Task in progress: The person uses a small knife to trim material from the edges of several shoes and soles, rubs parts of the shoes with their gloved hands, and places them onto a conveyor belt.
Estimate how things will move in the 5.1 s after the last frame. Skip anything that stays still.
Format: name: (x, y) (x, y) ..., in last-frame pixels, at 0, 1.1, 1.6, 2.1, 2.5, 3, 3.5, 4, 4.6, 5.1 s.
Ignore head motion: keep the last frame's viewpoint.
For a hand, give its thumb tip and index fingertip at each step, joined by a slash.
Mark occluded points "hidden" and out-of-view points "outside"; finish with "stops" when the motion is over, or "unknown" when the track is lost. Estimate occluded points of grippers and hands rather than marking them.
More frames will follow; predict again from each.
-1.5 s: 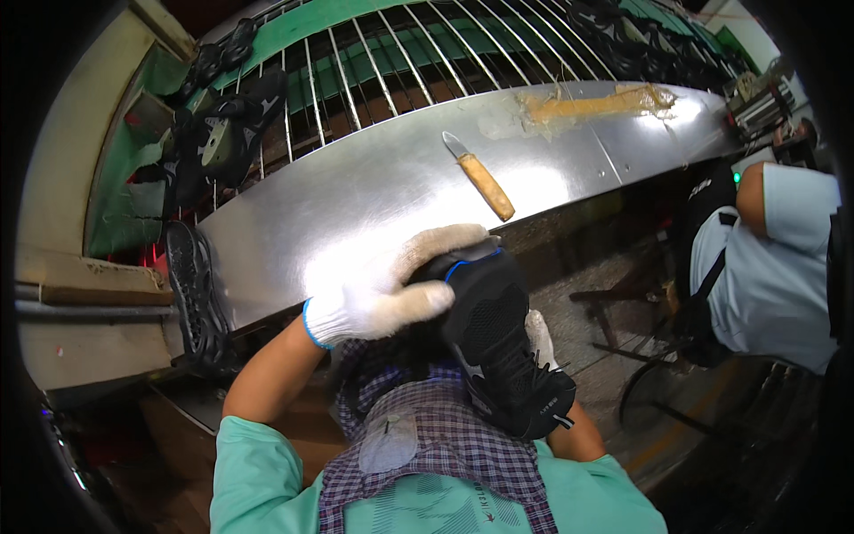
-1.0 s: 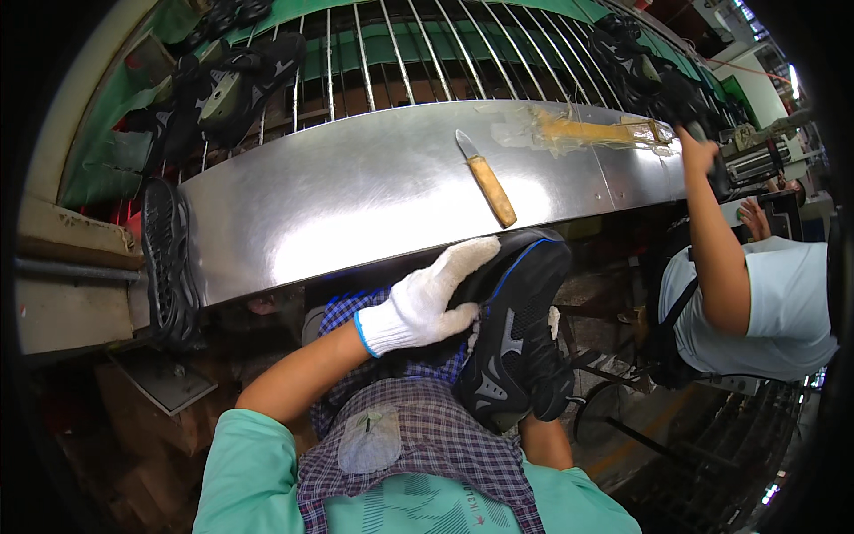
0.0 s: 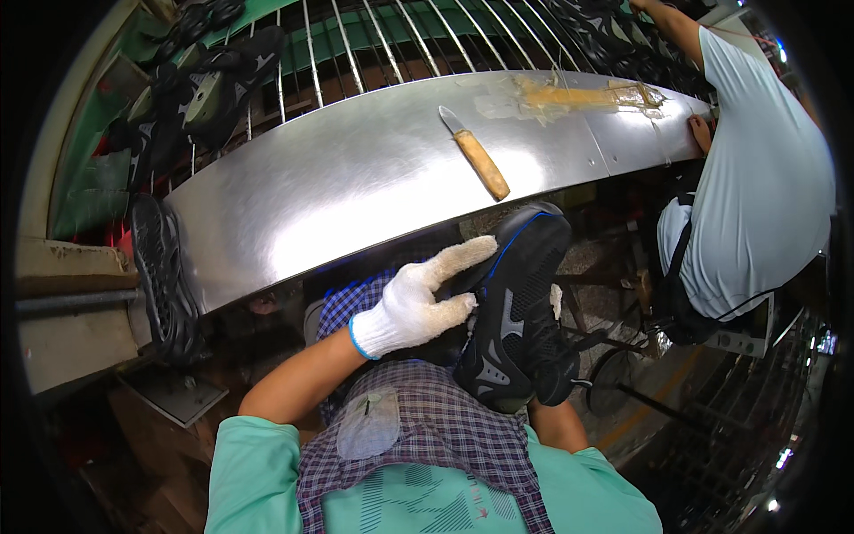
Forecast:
black sneaker with gray markings: (518, 307) (438, 324) (384, 310) (369, 335) (366, 326) (375, 334) (370, 336) (372, 333) (355, 354) (355, 346)
left hand: (471, 307)/(480, 243) (409, 220)/(446, 176) (358, 256)/(333, 158) (347, 288)/(342, 222) (352, 282)/(346, 220) (366, 225)/(359, 210) (354, 207)/(343, 217) (342, 196)/(346, 212) (228, 206)/(282, 163) (256, 205)/(311, 176)
right hand: (529, 286)/(499, 277) (477, 278)/(437, 270) (406, 315)/(432, 256) (436, 323)/(415, 260) (356, 240)/(330, 206) (431, 316)/(413, 231) (405, 283)/(382, 212) (428, 324)/(404, 291) (298, 225)/(287, 153) (333, 359)/(300, 154)

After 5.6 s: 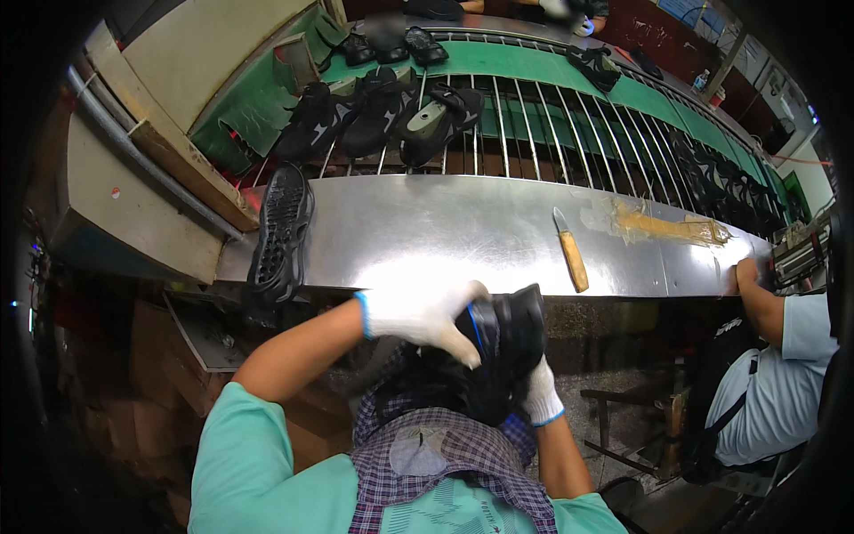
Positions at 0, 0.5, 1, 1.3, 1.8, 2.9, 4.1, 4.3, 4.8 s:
black sneaker with gray markings: (487, 350) (485, 360) (500, 369) (509, 353) (515, 343) (514, 355) (435, 227) (434, 224) (453, 219)
small wooden-handled knife: (571, 251) (571, 251) (571, 251) (571, 251) (571, 251) (571, 251) (573, 212) (499, 219) (442, 233)
left hand: (468, 363)/(477, 295) (454, 371)/(460, 296) (516, 311)/(516, 297) (492, 430)/(495, 362) (506, 408)/(507, 339) (490, 417)/(476, 333) (405, 305)/(379, 277) (409, 283)/(374, 199) (411, 278)/(397, 195)
right hand: (552, 337)/(513, 321) (568, 346)/(558, 343) (537, 434)/(521, 381) (505, 439)/(531, 364) (516, 417)/(539, 347) (522, 412)/(537, 324) (575, 237)/(573, 212) (513, 238)/(516, 214) (449, 250)/(471, 237)

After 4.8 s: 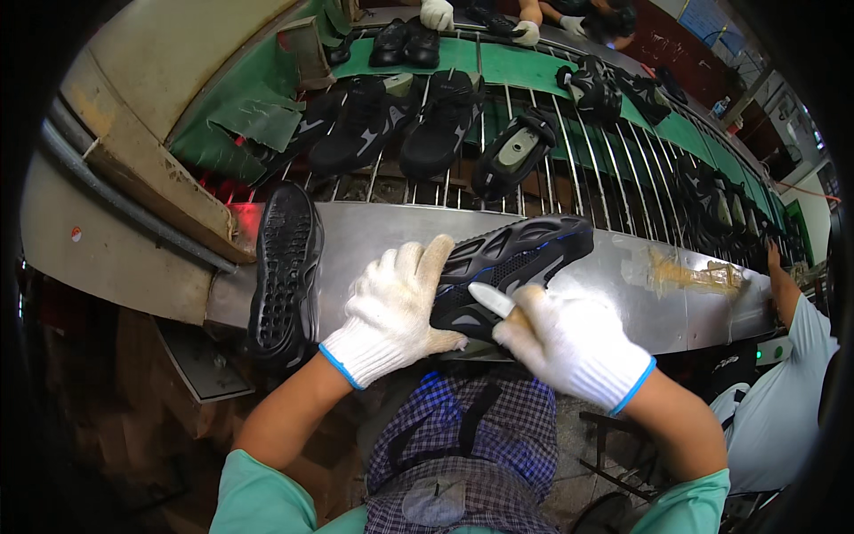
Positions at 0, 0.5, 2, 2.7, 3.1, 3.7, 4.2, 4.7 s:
black sneaker with gray markings: (507, 278) (485, 278) (456, 293) (463, 297) (452, 304) (447, 317) (441, 336) (463, 326)
small wooden-handled knife: (507, 310) (560, 287) (527, 312) (533, 323) (593, 293) (590, 302) stops
left hand: (451, 339)/(442, 240) (438, 340)/(422, 238) (454, 304)/(444, 241) (449, 293)/(448, 247) (539, 273)/(521, 242) (423, 377)/(377, 340) (382, 376)/(349, 348) (430, 369)/(433, 353)
right hand: (510, 326)/(535, 310) (555, 303)/(563, 284) (529, 330)/(545, 313) (527, 350)/(537, 328) (588, 309)/(604, 297) (531, 332)/(515, 311) (489, 396)/(501, 340) (472, 396)/(477, 377)

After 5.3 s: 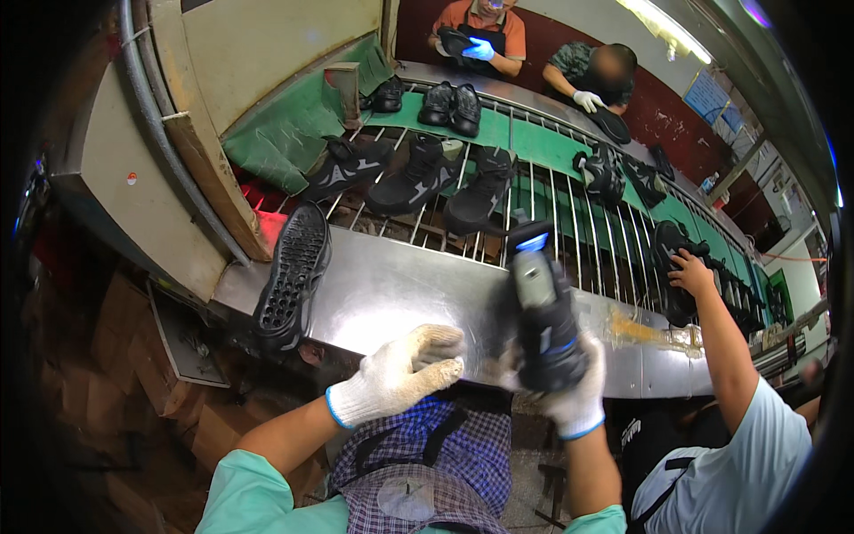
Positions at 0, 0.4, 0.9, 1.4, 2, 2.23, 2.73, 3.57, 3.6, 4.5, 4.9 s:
black sneaker with gray markings: (540, 314) (620, 247) (610, 234) hidden hidden hidden hidden hidden hidden hidden hidden
black shoe upper on a last: (480, 191) (480, 191) (478, 205) (487, 218) (500, 371) (496, 437) (507, 441) (490, 461) (491, 461) (510, 461) (531, 444)
black rubber sole: (292, 274) (292, 274) (292, 274) (292, 274) (292, 274) (288, 275) (459, 386) (455, 424) (455, 425) (478, 414) (492, 413)
left hand: (451, 369)/(452, 335) (402, 325)/(396, 304) (395, 332)/(388, 311) (395, 328)/(388, 310) (326, 213)/(314, 192) (314, 218)/(293, 207) (464, 332)/(488, 302) (496, 397)/(519, 385) (495, 397)/(518, 385) (468, 434)/(499, 374) (486, 419)/(513, 374)
right hand: (584, 328)/(533, 316) (584, 250)/(600, 229) (518, 157)/(516, 172) (606, 183)/(572, 184) (524, 368)/(504, 354) (507, 424)/(485, 408) (519, 436)/(491, 419) (517, 447)/(477, 427) (518, 448)/(477, 426) (533, 445)/(496, 427) (566, 432)/(509, 416)

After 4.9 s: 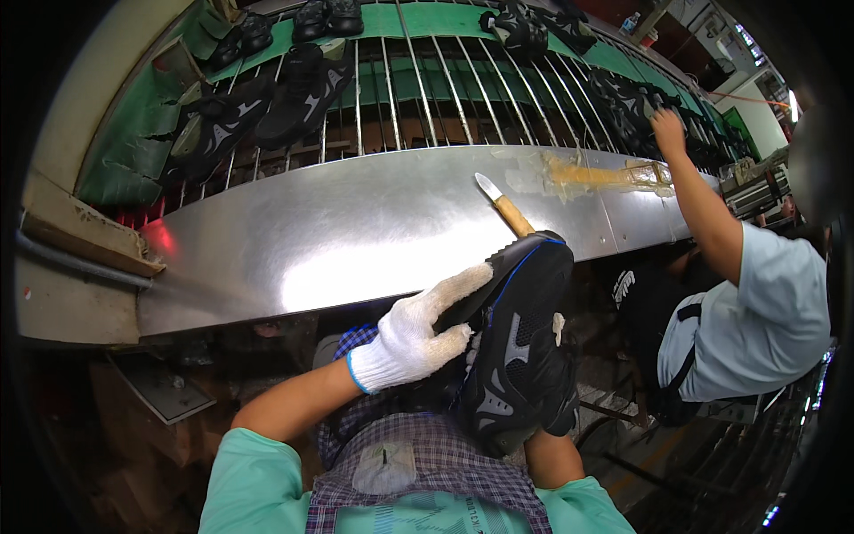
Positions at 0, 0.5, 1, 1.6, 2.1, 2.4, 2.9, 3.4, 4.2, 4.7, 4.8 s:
black shoe upper on a last: (523, 347) (510, 365) (506, 367) (480, 375) (379, 385) (373, 369) (373, 367) (382, 366) (360, 399) (348, 397) (349, 393)
black rubber sole: (467, 320) (458, 335) (455, 334) (416, 369) (453, 356) (455, 388) (455, 365) (461, 357) (447, 403) (430, 416) (424, 406)
left hand: (460, 332)/(472, 268) (458, 360)/(462, 290) (446, 379)/(466, 335) (442, 252)/(458, 250) (369, 337)/(372, 266) (371, 335)/(371, 267) (378, 319)/(370, 251) (386, 308)/(388, 264) (350, 273)/(343, 297) (356, 267)/(343, 298) (356, 268)/(343, 297)
right hand: (561, 315)/(489, 316) (518, 351)/(501, 326) (543, 344)/(499, 331) (485, 347)/(481, 325) (467, 429)/(468, 368) (416, 313)/(400, 272) (370, 253)/(360, 226) (462, 407)/(468, 315) (383, 336)/(374, 293) (401, 385)/(372, 327) (406, 378)/(381, 339)

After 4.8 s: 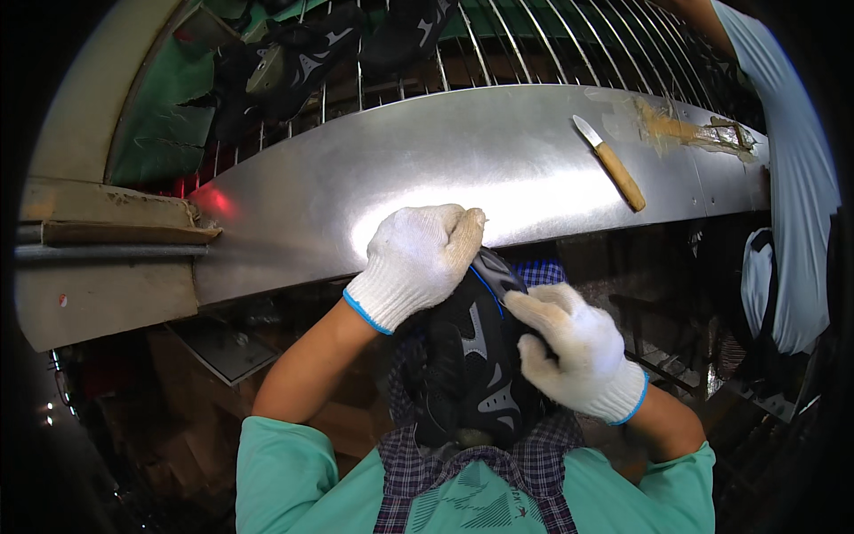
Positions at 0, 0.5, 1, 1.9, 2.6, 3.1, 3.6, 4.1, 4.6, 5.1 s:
black shoe upper on a last: (470, 354) (476, 351) (466, 333) (455, 337) (462, 330) (435, 324) (449, 300) (470, 300) (471, 257) (486, 260)
black rubber sole: (528, 360) (551, 357) (544, 337) (531, 340) (501, 350) (514, 289) (527, 302) (501, 390) (485, 344) (492, 333)
left hand: (479, 215)/(459, 246) (472, 218)/(464, 244) (382, 198)/(424, 197) (474, 310)/(463, 203) (388, 235)/(426, 189) (453, 334)/(469, 248) (451, 323)/(446, 236) (482, 218)/(482, 221) (479, 376)/(472, 304) (479, 357)/(479, 303)
right hand: (531, 338)/(513, 297) (507, 313)/(536, 302) (504, 298)/(536, 283) (458, 228)/(469, 232) (444, 320)/(459, 176) (541, 270)/(498, 247) (541, 284)/(539, 253) (524, 444)/(502, 363) (489, 381)/(502, 303) (505, 373)/(517, 291)

